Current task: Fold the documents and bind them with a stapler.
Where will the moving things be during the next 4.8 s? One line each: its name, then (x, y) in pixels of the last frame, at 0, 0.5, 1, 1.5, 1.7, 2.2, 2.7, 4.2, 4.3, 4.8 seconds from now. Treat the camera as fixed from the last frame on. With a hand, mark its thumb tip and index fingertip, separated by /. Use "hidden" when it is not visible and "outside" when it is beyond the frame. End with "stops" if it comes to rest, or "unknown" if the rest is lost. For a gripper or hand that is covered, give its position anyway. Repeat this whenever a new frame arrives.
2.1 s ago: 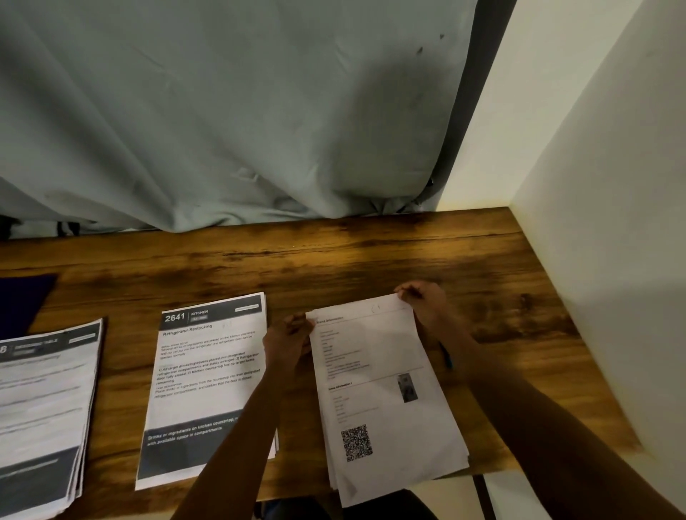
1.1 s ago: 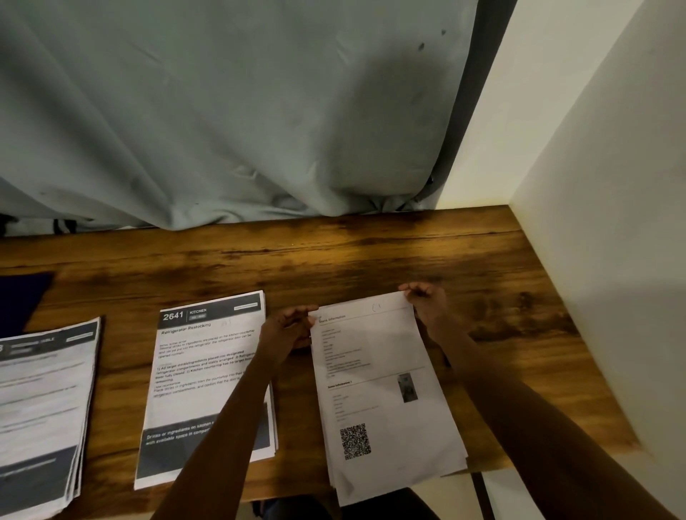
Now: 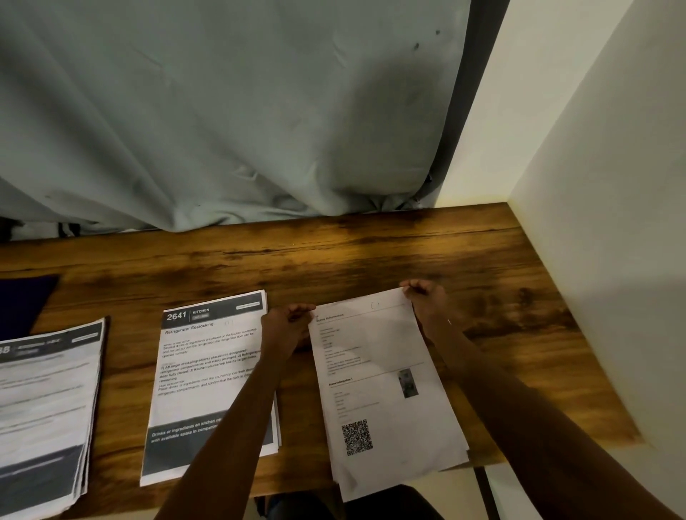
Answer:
blue and silver stapler: hidden (447, 337) (438, 314) (352, 292) (346, 291) (332, 292) (330, 295) (400, 267) (429, 285) (459, 312)
left hand: (309, 313)/(312, 308) (308, 315)/(309, 310) (308, 316)/(307, 310) (311, 313)/(311, 310) (313, 313)/(314, 309) (313, 314)/(314, 309) (313, 313)/(314, 308) (320, 315)/(318, 316) (320, 312)/(319, 315) (323, 309)/(319, 313)
right hand: (407, 289)/(403, 285) (432, 311)/(450, 312) (435, 307)/(440, 303) (361, 292)/(355, 278) (353, 291)/(347, 278) (336, 291)/(330, 279) (331, 291)/(328, 283) (394, 272)/(395, 264) (423, 286)/(426, 286) (457, 312)/(468, 306)

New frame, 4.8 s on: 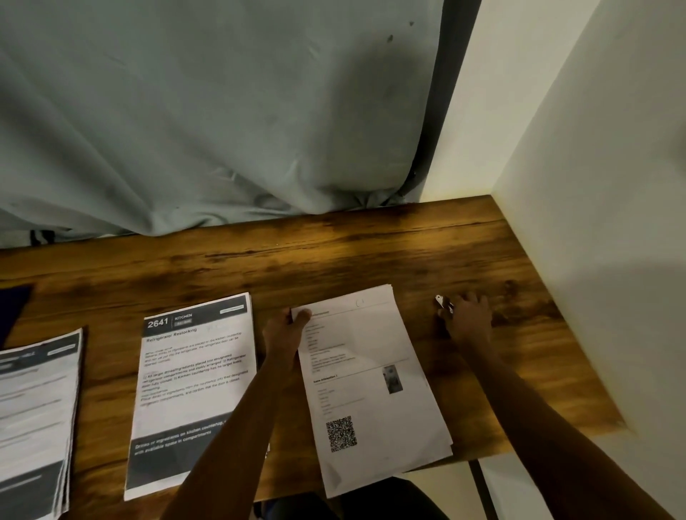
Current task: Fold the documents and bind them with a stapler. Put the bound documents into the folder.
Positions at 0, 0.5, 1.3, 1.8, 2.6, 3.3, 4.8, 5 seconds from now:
blue and silver stapler: (446, 307) (457, 316) stops
white document with QR code: (368, 383) (377, 382) (462, 345) (417, 356) (354, 364) (352, 362) (369, 364) (382, 358)
white printed form: hidden (312, 410) (359, 388) (330, 377) (296, 389) stops
document headed 2641: (196, 390) (196, 390) (196, 390) (196, 390) (196, 390) (196, 390) (224, 393) (219, 386)
left hand: (308, 310)/(304, 314) (315, 309)/(314, 313) (342, 390)/(314, 336) (332, 367)/(307, 317) (239, 367)/(213, 343) (188, 377)/(147, 358) (182, 359)/(182, 353) (182, 345)/(189, 340)
right hand: (443, 307)/(454, 300) (405, 327)/(408, 327) (503, 301)/(503, 304) (454, 310)/(452, 311) (386, 318)/(400, 302) (250, 357)/(261, 335) (361, 328)/(358, 313) (365, 319)/(373, 304)

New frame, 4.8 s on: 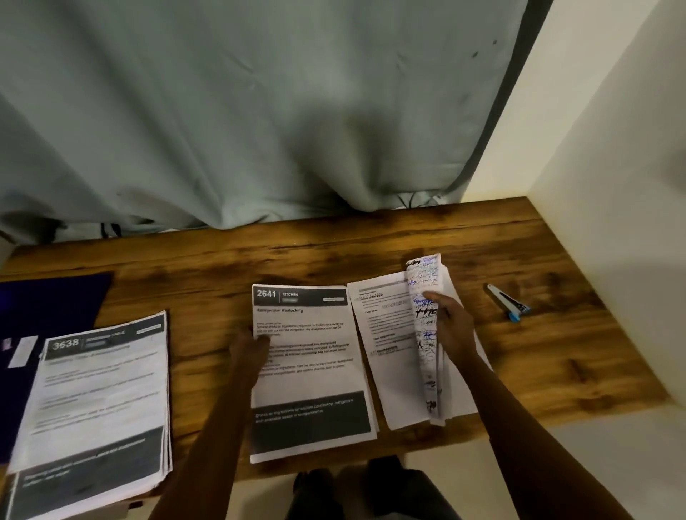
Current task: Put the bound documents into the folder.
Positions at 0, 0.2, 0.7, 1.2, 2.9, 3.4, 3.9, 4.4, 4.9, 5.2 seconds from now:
white document with QR code: (442, 341) (454, 335) (478, 321) (478, 335) (436, 340) (425, 325) (443, 370) (463, 355) hidden hidden
document headed 2641: (309, 367) (311, 357) (336, 328) (401, 346) (370, 336) (317, 290) (363, 303) (379, 315) (385, 341) (381, 343)
left hand: (267, 336)/(264, 332) (274, 321)/(278, 317) (296, 294)/(299, 284) (357, 316)/(359, 315) (350, 306)/(349, 308) (280, 260)/(281, 259) (322, 269)/(328, 265) (336, 287)/(336, 288) (346, 328)/(338, 316) (350, 330)/(322, 313)
right hand: (433, 308)/(429, 296) (438, 300)/(442, 287) (477, 290)/(500, 256) (465, 289)/(474, 264) (459, 318)/(476, 307) (447, 307)/(459, 300) (419, 299)/(417, 302) (428, 275)/(413, 290) (417, 326)/(422, 313) (410, 329)/(423, 308)

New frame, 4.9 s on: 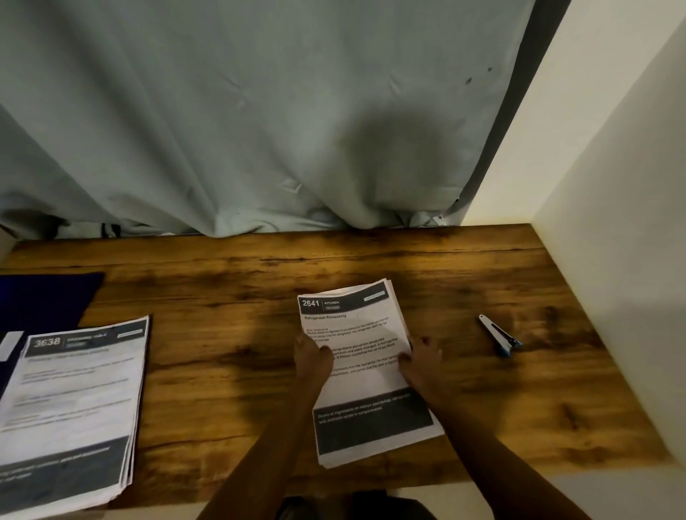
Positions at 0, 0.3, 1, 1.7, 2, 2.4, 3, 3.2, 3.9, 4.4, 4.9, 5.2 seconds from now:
document headed 2641: (363, 367) (361, 368) (289, 371) (294, 372) (294, 372) (294, 372) (294, 372) (294, 372) (296, 373) (301, 371) (325, 343) (296, 353)
document headed 3638: (64, 413) (64, 413) (64, 413) (63, 415) (63, 415) (108, 399) (159, 371) (161, 384) (166, 394) (165, 393) (166, 395) (182, 395)
left hand: (325, 349)/(318, 336) (329, 352)/(304, 331) (258, 355)/(235, 332) (56, 405)/outside (54, 424)/(1, 429) (98, 407)/(62, 405) (116, 375)/(94, 382) (124, 377)/(114, 372) (163, 401)/(117, 367) (163, 402)/(121, 370) (165, 394)/(123, 368) (172, 373)/(145, 363)
right hand: (399, 354)/(406, 340) (391, 355)/(407, 335) (328, 369)/(344, 339) (146, 422)/(158, 391) (123, 427)/(138, 400) (157, 405)/(172, 384) (215, 386)/(223, 368) (216, 392)/(226, 374) (296, 372)/(344, 349) (300, 366)/(344, 353) (346, 323)/(351, 319) (319, 333)/(319, 331)

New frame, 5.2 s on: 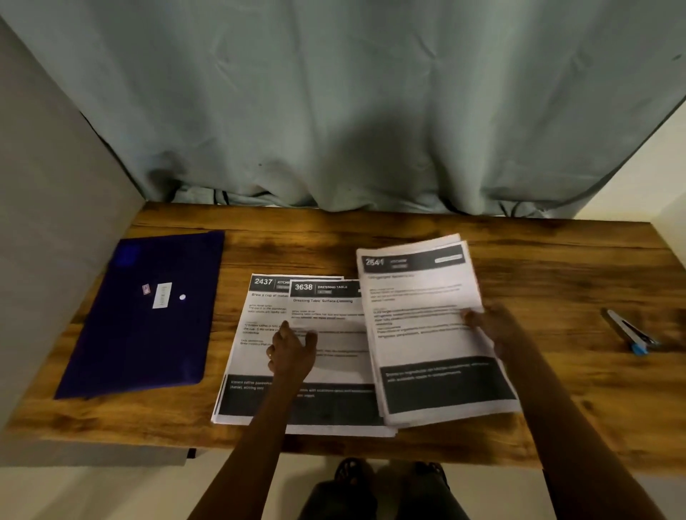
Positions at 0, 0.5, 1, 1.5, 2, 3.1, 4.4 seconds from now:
document headed 2641: (431, 327) (398, 351) (404, 351) (410, 348) (412, 348) (444, 345) (451, 352)
document headed 3638: (334, 354) (332, 314) (350, 304) (354, 401) (358, 390) stops
document headed 2437: (257, 343) (257, 343) (257, 343) (257, 343) (269, 334) (291, 333) (309, 305)
left hand: (313, 334)/(284, 322) (352, 329)/(324, 317) (378, 336)/(349, 316) (375, 343)/(360, 322) (278, 334)/(256, 320) (278, 341)/(228, 331) (262, 295)/(259, 290)
right hand: (462, 309)/(460, 308) (434, 333)/(437, 327) (434, 343)/(446, 331) (446, 339)/(457, 326) (354, 360)/(376, 315) (365, 357)/(391, 317) (382, 353)/(389, 312)

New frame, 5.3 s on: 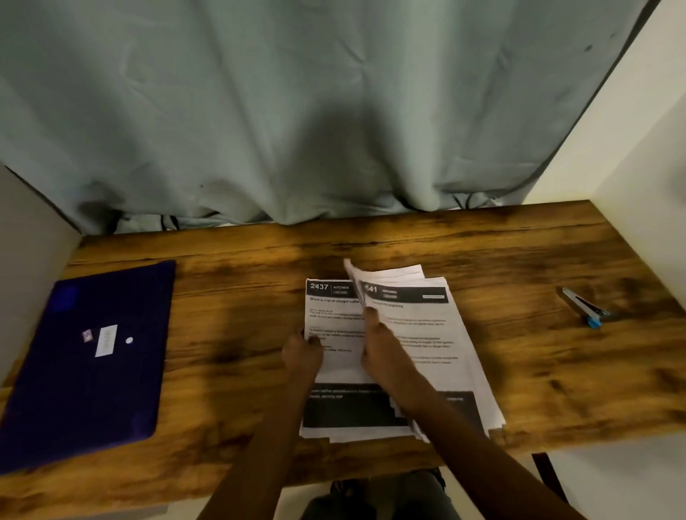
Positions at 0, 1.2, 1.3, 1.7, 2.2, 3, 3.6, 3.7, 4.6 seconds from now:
document headed 2641: (423, 352) (385, 362) (384, 362) (382, 360) (379, 257) (361, 274) (358, 303) (358, 324) (356, 346)
left hand: (314, 335)/(308, 333) (352, 342)/(334, 340) (352, 342)/(334, 341) (345, 346)/(320, 341) (336, 250)/(327, 247) (316, 246)/(295, 230) (309, 263)/(304, 266) (310, 287)/(305, 292) (340, 287)/(327, 264)
right hand: (361, 339)/(367, 301) (408, 342)/(440, 333) (407, 344)/(437, 334) (414, 344)/(423, 335) (418, 267)/(430, 247) (403, 262)/(414, 240) (395, 270)/(403, 259) (390, 287)/(398, 278) (353, 430)/(341, 389)

